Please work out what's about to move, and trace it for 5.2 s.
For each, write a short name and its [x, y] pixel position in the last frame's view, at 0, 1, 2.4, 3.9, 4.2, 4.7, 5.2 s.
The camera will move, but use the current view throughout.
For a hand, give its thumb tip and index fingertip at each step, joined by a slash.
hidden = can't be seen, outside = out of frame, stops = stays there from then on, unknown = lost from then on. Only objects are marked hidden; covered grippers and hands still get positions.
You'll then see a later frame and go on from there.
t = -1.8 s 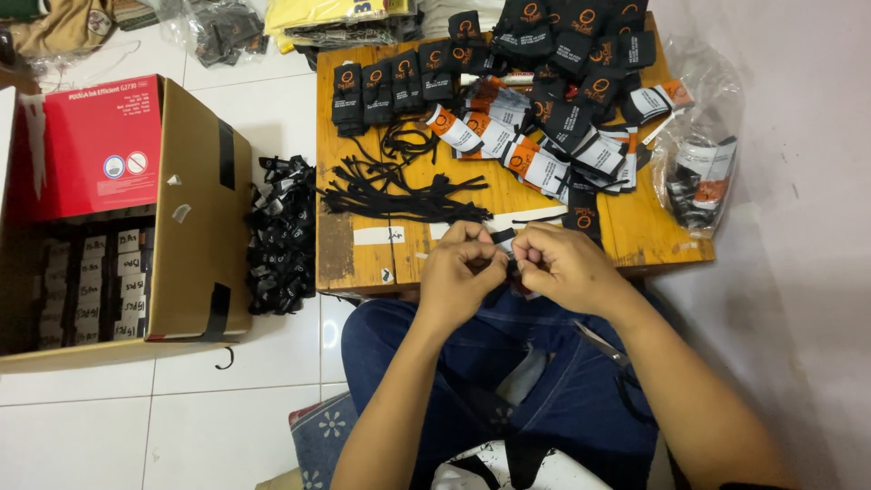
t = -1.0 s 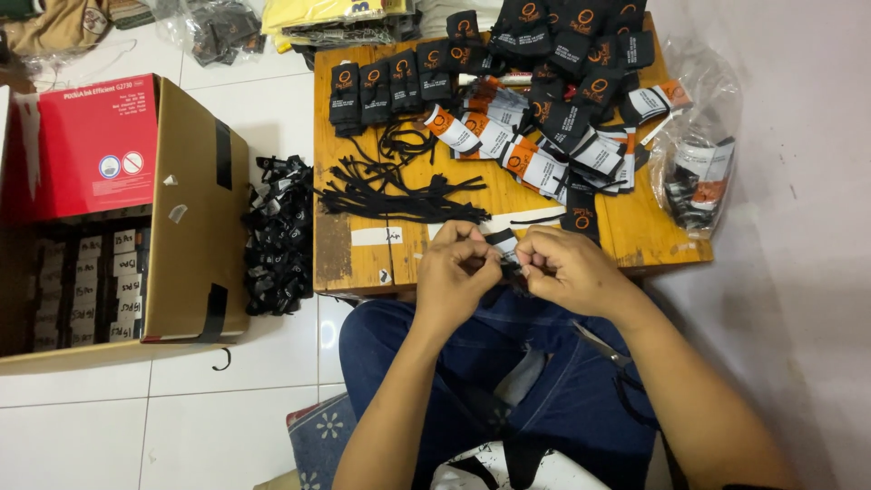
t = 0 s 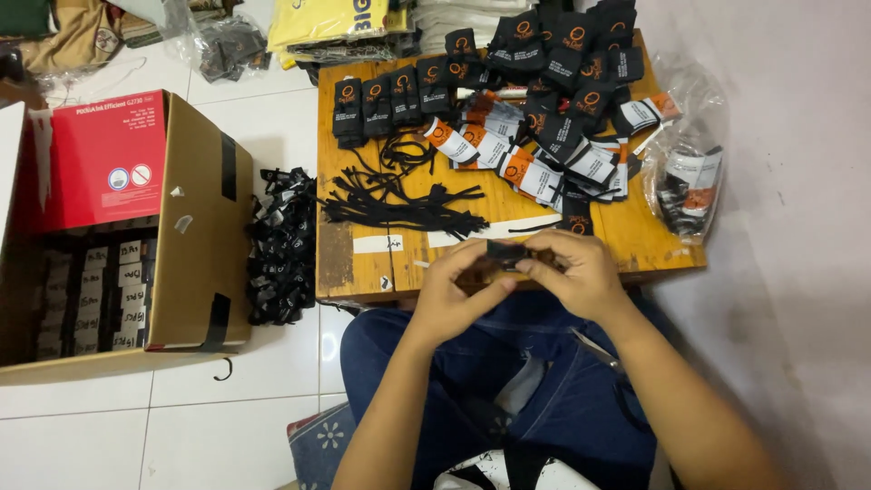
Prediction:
black label with orange logo: [506, 255] [515, 248] [509, 255] [479, 231] [477, 229] [425, 88] [425, 84]
left hand: [515, 283]/[518, 248] [511, 255]/[504, 262] [489, 227]/[496, 235] [468, 240]/[458, 227] [459, 236]/[455, 221] stops
right hand: [520, 266]/[522, 248] [519, 245]/[527, 251] [507, 271]/[515, 273] [503, 244]/[498, 229] [495, 234]/[491, 220] [426, 78]/[430, 70] [458, 156]/[453, 137]

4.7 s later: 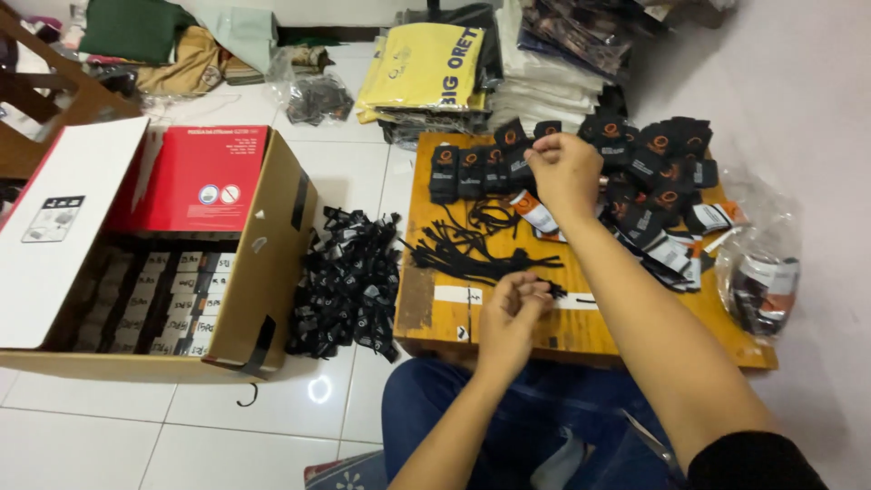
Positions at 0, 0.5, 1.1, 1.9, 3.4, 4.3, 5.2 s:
stack of black labels with orange logos: hidden hidden hidden [621, 182] [565, 186] [594, 170] [654, 245]
left hand: [543, 297]/[537, 278] [543, 301]/[540, 282] [560, 309]/[564, 294] [641, 203]/[637, 183] [569, 194]/[563, 183] [610, 182]/[605, 154] [642, 262]/[657, 234]
right hand: [528, 156]/[534, 150] [565, 228]/[563, 210] [617, 282]/[623, 279] [648, 231]/[662, 213] [689, 293]/[698, 268] [653, 247]/[653, 240] [670, 233]/[666, 235]

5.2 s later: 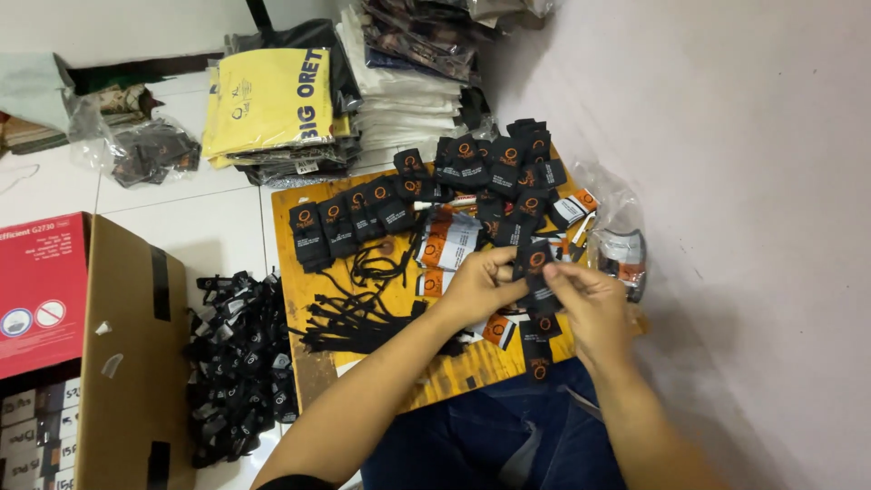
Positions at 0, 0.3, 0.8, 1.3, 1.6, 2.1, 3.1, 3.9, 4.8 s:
stack of black labels with orange logos: [536, 272] [538, 276] [535, 279] [527, 273] [521, 262] [497, 276] [505, 277] [475, 256] [484, 260]
left hand: [530, 287]/[536, 256] [523, 266]/[541, 266] [530, 269]/[515, 299] [530, 261]/[509, 298] [523, 250]/[539, 249] [498, 238]/[522, 223] [524, 259]/[547, 230] [468, 214]/[492, 226] [493, 240]/[514, 237]
right hand: [545, 264]/[543, 264] [547, 263]/[550, 266] [540, 264]/[541, 268] [535, 270]/[550, 259] [529, 276]/[536, 267] [501, 306]/[510, 297] [520, 306]/[518, 299] [546, 288]/[544, 280] [561, 281]/[562, 266]

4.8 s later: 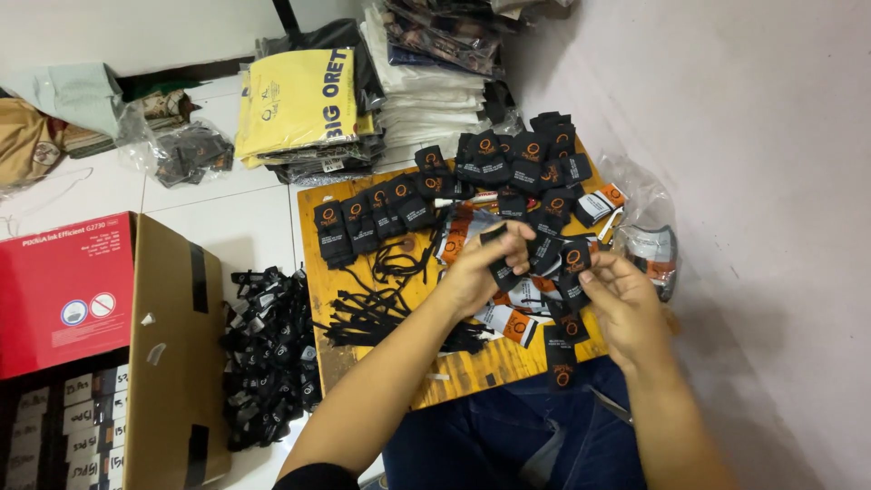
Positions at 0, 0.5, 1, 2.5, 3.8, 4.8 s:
stack of black labels with orange logos: [501, 257] [503, 261] [519, 272] [518, 273] [494, 256] [495, 255]
black label with orange logo: [574, 271] [551, 270] [552, 267] hidden hidden hidden
left hand: [509, 237]/[532, 234] [547, 273]/[535, 267] [474, 230]/[553, 226] [533, 256]/[546, 225] [503, 230]/[526, 221] [483, 221]/[528, 219]
right hand: [581, 278]/[582, 263] [550, 267]/[556, 258] [543, 265]/[543, 247] [524, 263]/[535, 260] [575, 294]/[585, 284] [561, 288]/[562, 283]

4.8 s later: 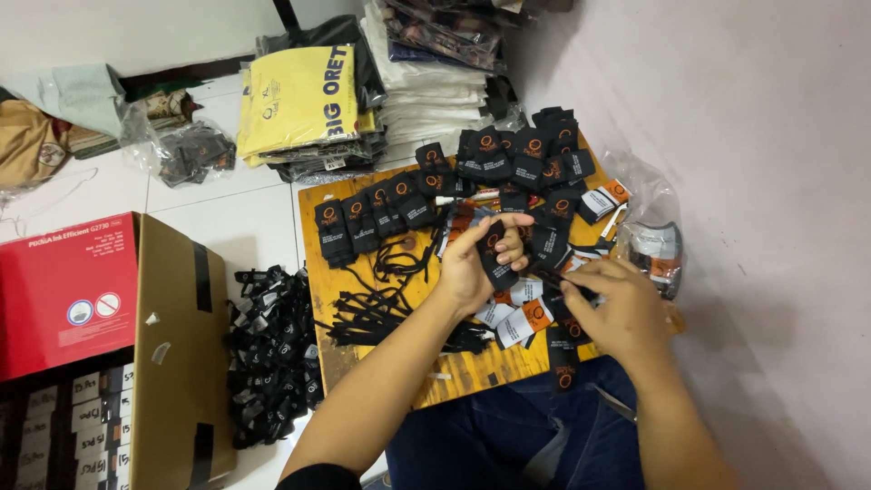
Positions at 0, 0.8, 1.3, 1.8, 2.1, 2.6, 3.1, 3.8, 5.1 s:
black label with orange logo: [559, 280] [513, 265] hidden hidden hidden hidden hidden hidden hidden
black label with orange logo: hidden hidden hidden hidden hidden hidden hidden [568, 292] [526, 259]
left hand: [484, 219]/[530, 216] [466, 224]/[525, 223] [473, 227]/[528, 225] [474, 224]/[532, 221] [469, 222]/[528, 218] [480, 227]/[536, 227] [496, 226]/[534, 219] [485, 211]/[511, 203] [522, 238]/[518, 233]
right hand: [564, 286]/[565, 281] [521, 256]/[523, 251] [525, 261]/[511, 255] [513, 263]/[498, 245] [512, 256]/[499, 229] [508, 262]/[508, 232] [506, 263]/[507, 236] [566, 301]/[566, 277] [530, 252]/[525, 239]

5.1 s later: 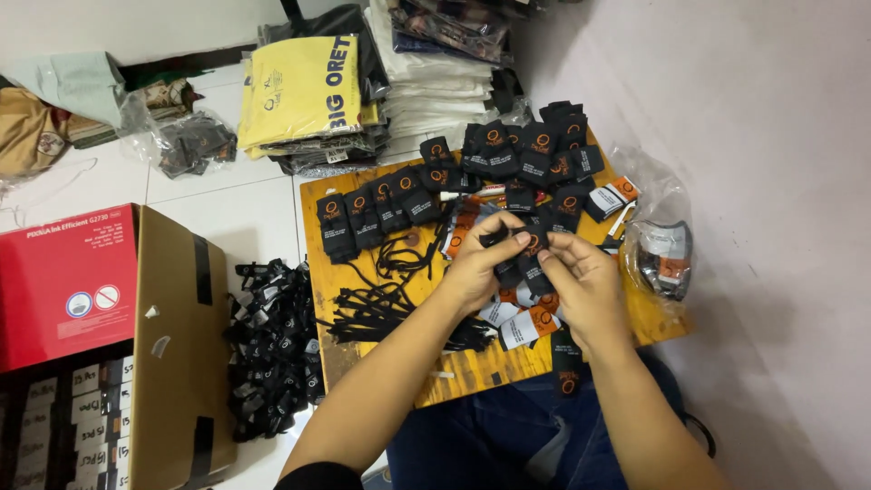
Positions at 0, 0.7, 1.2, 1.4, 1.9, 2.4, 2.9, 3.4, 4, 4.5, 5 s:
left hand: [530, 237]/[527, 231] [448, 204]/[549, 218] [448, 206]/[542, 215] [451, 208]/[544, 217] [454, 210]/[553, 222] [495, 209]/[539, 216] [469, 210]/[540, 210] [502, 212]/[539, 210] [505, 220]/[530, 204] [501, 217]/[532, 208] [495, 215]/[533, 209]
right hand: [539, 251]/[533, 238] [534, 250]/[530, 238] [530, 254]/[542, 228] [523, 254]/[528, 241] [527, 252]/[529, 245] [544, 245]/[543, 243] [520, 244]/[536, 224] [527, 258]/[552, 219] [578, 298]/[574, 293] [587, 272]/[590, 265] [576, 284]/[584, 274]

